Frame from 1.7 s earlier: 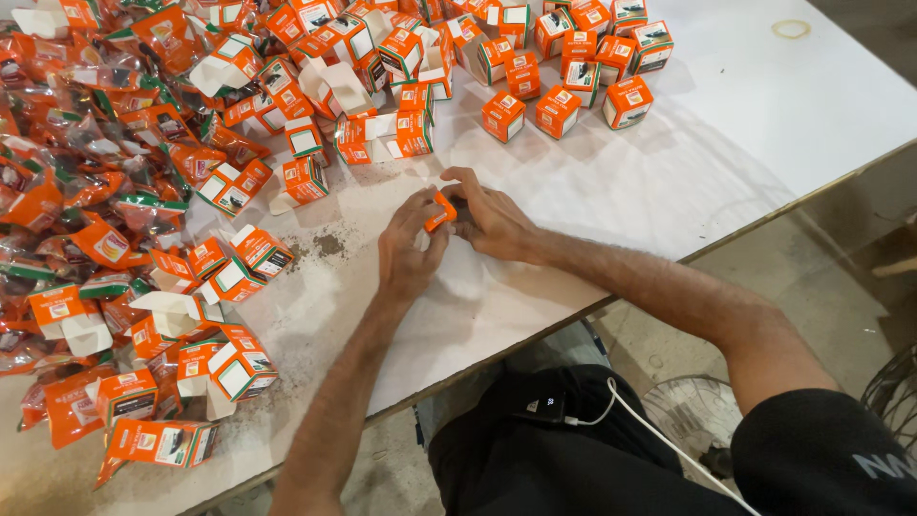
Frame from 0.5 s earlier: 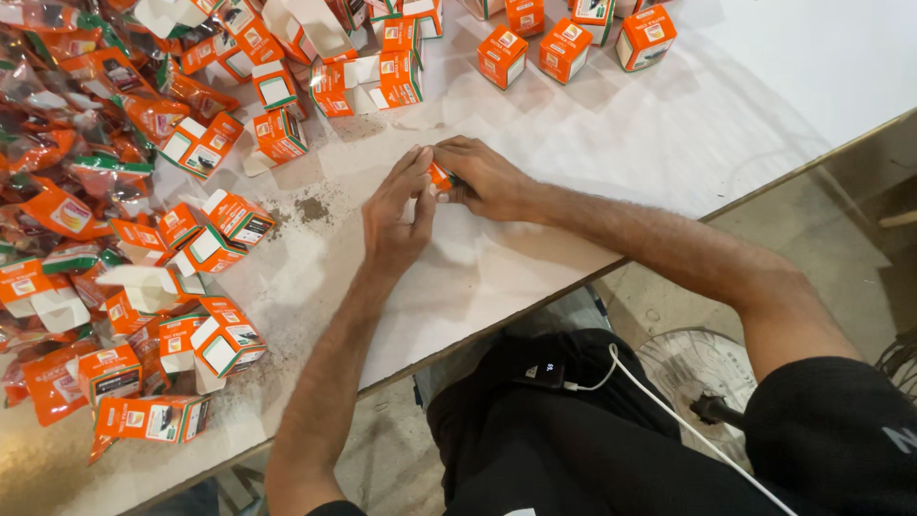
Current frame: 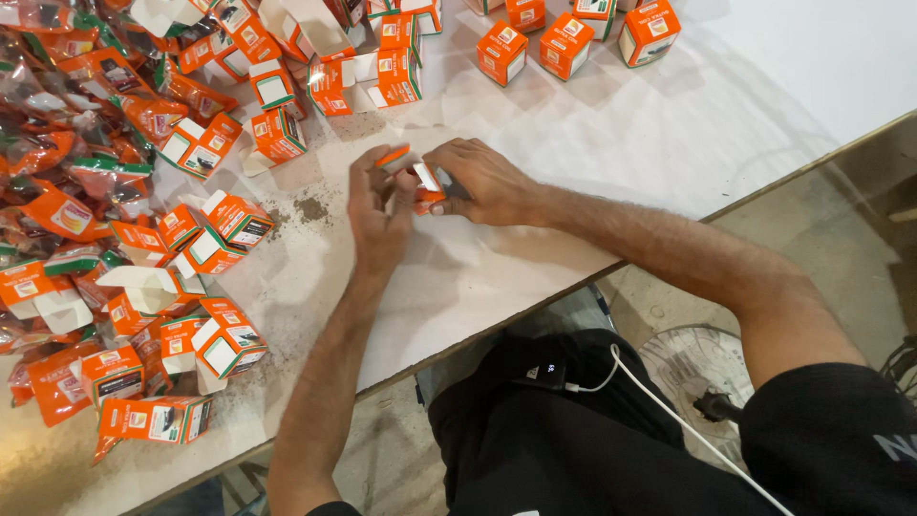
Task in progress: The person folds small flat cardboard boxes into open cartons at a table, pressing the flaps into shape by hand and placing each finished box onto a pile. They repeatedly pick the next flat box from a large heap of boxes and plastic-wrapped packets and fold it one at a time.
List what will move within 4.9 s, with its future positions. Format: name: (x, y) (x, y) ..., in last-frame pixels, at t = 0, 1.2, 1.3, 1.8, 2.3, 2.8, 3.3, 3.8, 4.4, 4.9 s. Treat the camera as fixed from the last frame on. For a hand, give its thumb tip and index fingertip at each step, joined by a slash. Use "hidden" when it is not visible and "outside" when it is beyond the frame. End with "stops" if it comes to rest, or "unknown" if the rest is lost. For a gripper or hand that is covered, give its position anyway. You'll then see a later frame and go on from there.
small orange carton: (427, 183) (424, 186) (423, 184) (433, 184) (434, 138) hidden hidden hidden hidden hidden
small orange carton: (397, 77) (397, 77) (397, 77) (397, 77) (397, 77) (441, 122) (433, 142) (434, 169) (446, 170) (432, 169)
orange plastic-wrapped packet: hidden hidden hidden hidden hidden hidden (171, 133) (316, 129) (431, 159) hidden
left hand: (403, 179)/(385, 150) (403, 180)/(401, 159) (409, 180)/(407, 158) (427, 195)/(423, 183) (413, 176)/(408, 149) (433, 148)/(420, 101) (250, 114)/(206, 68) (335, 135)/(316, 147) (427, 165)/(415, 144) (426, 154)/(421, 137)
right hand: (436, 217)/(425, 162) (448, 213)/(427, 175) (445, 212)/(428, 176) (435, 211)/(442, 167) (448, 150)/(427, 110) (450, 139)/(449, 102) (448, 179)/(440, 122) (442, 201)/(435, 146) (437, 206)/(428, 152) (437, 195)/(429, 143)

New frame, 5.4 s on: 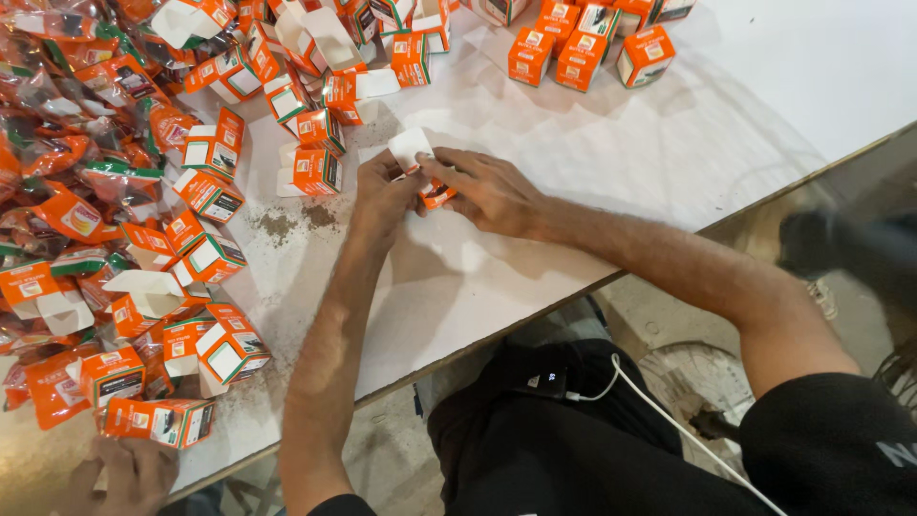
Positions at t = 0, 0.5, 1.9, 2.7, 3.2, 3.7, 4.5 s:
small orange carton: (315, 171) (315, 171) (415, 173) (428, 187) (437, 190) (428, 196) (418, 199)
orange plastic-wrapped packet: hidden hidden hidden (282, 142) (411, 178) hidden hidden
left hand: (423, 173)/(424, 166) (436, 201)/(426, 177) (355, 198)/(338, 143) (292, 157)/(255, 137) (426, 204)/(422, 184) (412, 191)/(399, 172) (402, 186)/(402, 185)
right hand: (450, 208)/(421, 160) (443, 206)/(444, 153) (431, 203)/(417, 149) (437, 218)/(427, 166) (433, 221)/(425, 168) (432, 227)/(422, 171) (435, 223)/(418, 183)

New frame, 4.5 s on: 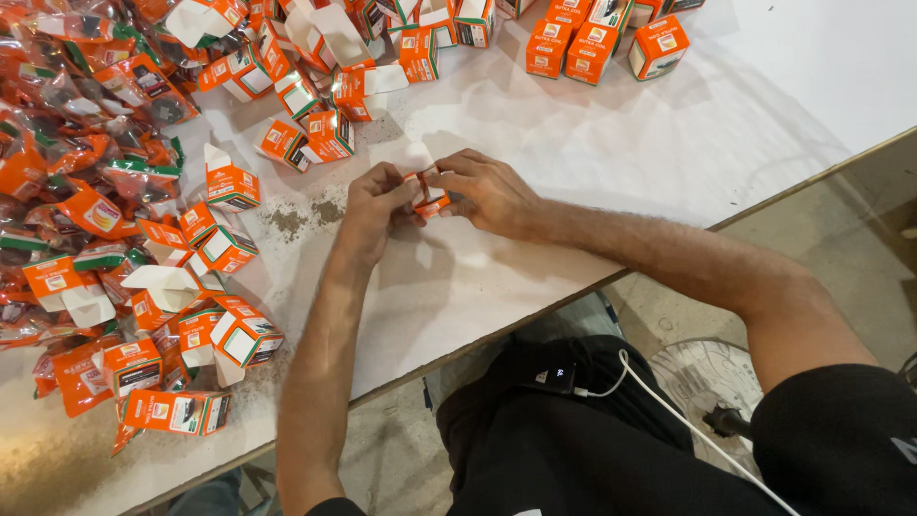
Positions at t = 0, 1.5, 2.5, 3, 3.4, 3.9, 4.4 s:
small orange carton: hidden (371, 142) (390, 219) (404, 187) (520, 101) hidden hidden
left hand: (411, 182)/(412, 180) (410, 182)/(393, 161) (178, 62)/(137, 68) (257, 81)/(249, 104) (429, 197)/(378, 131) (260, 103)/(197, 59) (290, 181)/(246, 154)
right hand: (445, 218)/(427, 178) (431, 192)/(420, 142) (412, 240)/(395, 210) (417, 222)/(392, 165) (521, 102)/(533, 78) outside (376, 187)/(383, 140)

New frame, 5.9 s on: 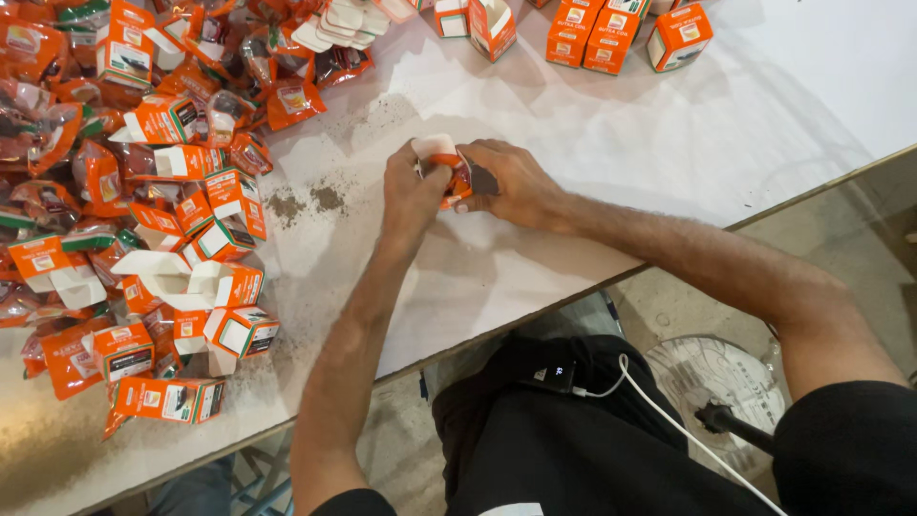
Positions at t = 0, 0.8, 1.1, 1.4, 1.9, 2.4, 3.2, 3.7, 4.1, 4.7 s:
small orange carton: (491, 27) (491, 27) (491, 27) (491, 27) (491, 27) (491, 27) (460, 31) (443, 146) (453, 170) (458, 189)
orange plastic-wrapped packet: (294, 103) (294, 103) (294, 103) (294, 103) (294, 103) (294, 103) (294, 103) (297, 83) (324, 149) (435, 165)
left hand: (443, 163)/(437, 142) (445, 175)/(435, 164) (425, 166)/(434, 163) (435, 166)/(433, 165) (452, 192)/(451, 168) (452, 202)/(456, 183) (454, 71)/(449, 61) (326, 130)/(306, 88) (352, 158)/(314, 136) (436, 180)/(424, 187)
right hand: (457, 214)/(452, 158) (466, 200)/(449, 154) (469, 201)/(446, 166) (471, 199)/(453, 162) (460, 196)/(468, 147) (455, 204)/(451, 140) (490, 109)/(522, 4) (450, 184)/(444, 95) (462, 201)/(448, 139) (461, 202)/(451, 157)

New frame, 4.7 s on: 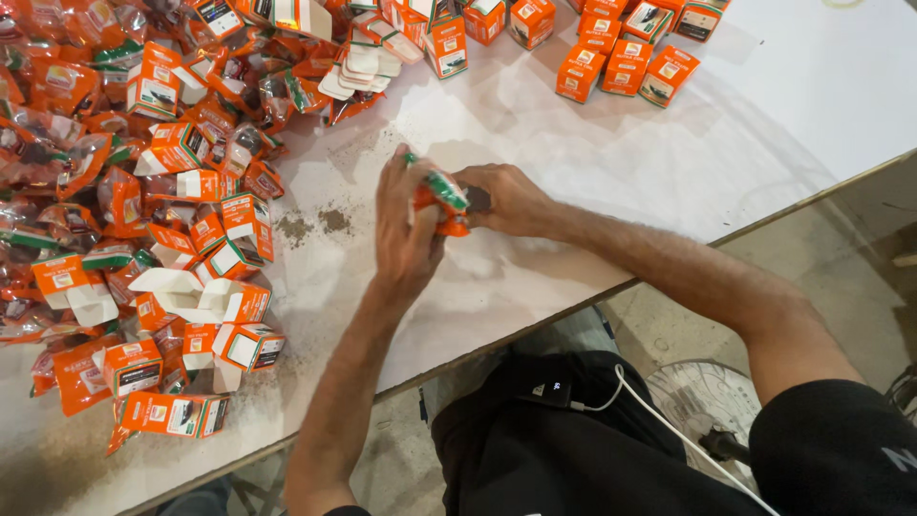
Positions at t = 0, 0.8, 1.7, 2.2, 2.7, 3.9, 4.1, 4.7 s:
small orange carton: (458, 212) (456, 200) (444, 199) (451, 196) (456, 197) hidden hidden hidden
small orange carton: (447, 49) (447, 49) (447, 49) (447, 49) (447, 49) (471, 145) (460, 162) (465, 178)
orange plastic-wrapped packet: hidden hidden hidden hidden hidden (392, 120) (395, 143) (451, 169)
left hand: (438, 203)/(427, 210) (445, 187)/(431, 166) (429, 191)/(436, 181) (450, 211)/(446, 186) (455, 212)/(453, 191) (385, 137)/(379, 111) (402, 163)/(394, 147) (448, 176)/(443, 164)
right hand: (461, 225)/(451, 184) (455, 232)/(446, 185) (458, 222)/(451, 192) (455, 215)/(464, 177) (470, 206)/(455, 181) (474, 175)/(471, 124) (468, 191)/(466, 144) (459, 207)/(452, 156)

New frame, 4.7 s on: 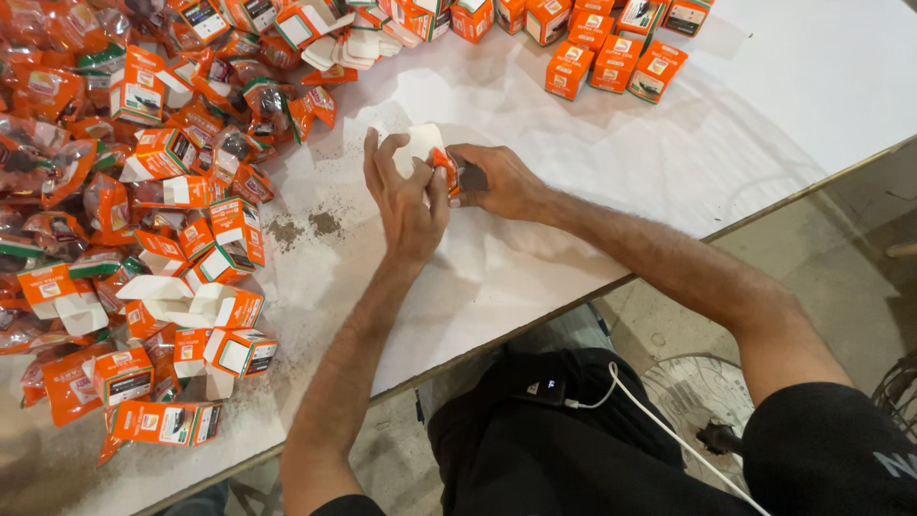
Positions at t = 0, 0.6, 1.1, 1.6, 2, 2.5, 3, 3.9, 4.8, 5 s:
small orange carton: (456, 178) (441, 181) (445, 182) (452, 186) (445, 176) (502, 58) stops
small orange carton: hidden hidden hidden hidden hidden (337, 203) (430, 170) (442, 182) (431, 187) (432, 185)
orange plastic-wrapped packet: (311, 110) (311, 110) (311, 110) (311, 110) (311, 110) (311, 110) (328, 113) (429, 176) hidden hidden
left hand: (439, 175)/(432, 164) (426, 176)/(435, 167) (439, 190)/(440, 169) (445, 203)/(445, 190) (433, 222)/(438, 181) (351, 217)/(331, 187) (335, 134)/(324, 80) (425, 184)/(427, 167) (411, 168)/(412, 174) (424, 173)/(422, 169)
right hand: (450, 207)/(442, 155) (453, 205)/(440, 172) (446, 203)/(453, 159) (455, 202)/(445, 169) (465, 193)/(455, 174) (439, 200)/(420, 176) (438, 192)/(425, 145) (439, 211)/(438, 167) (443, 208)/(427, 175) (441, 208)/(441, 172)

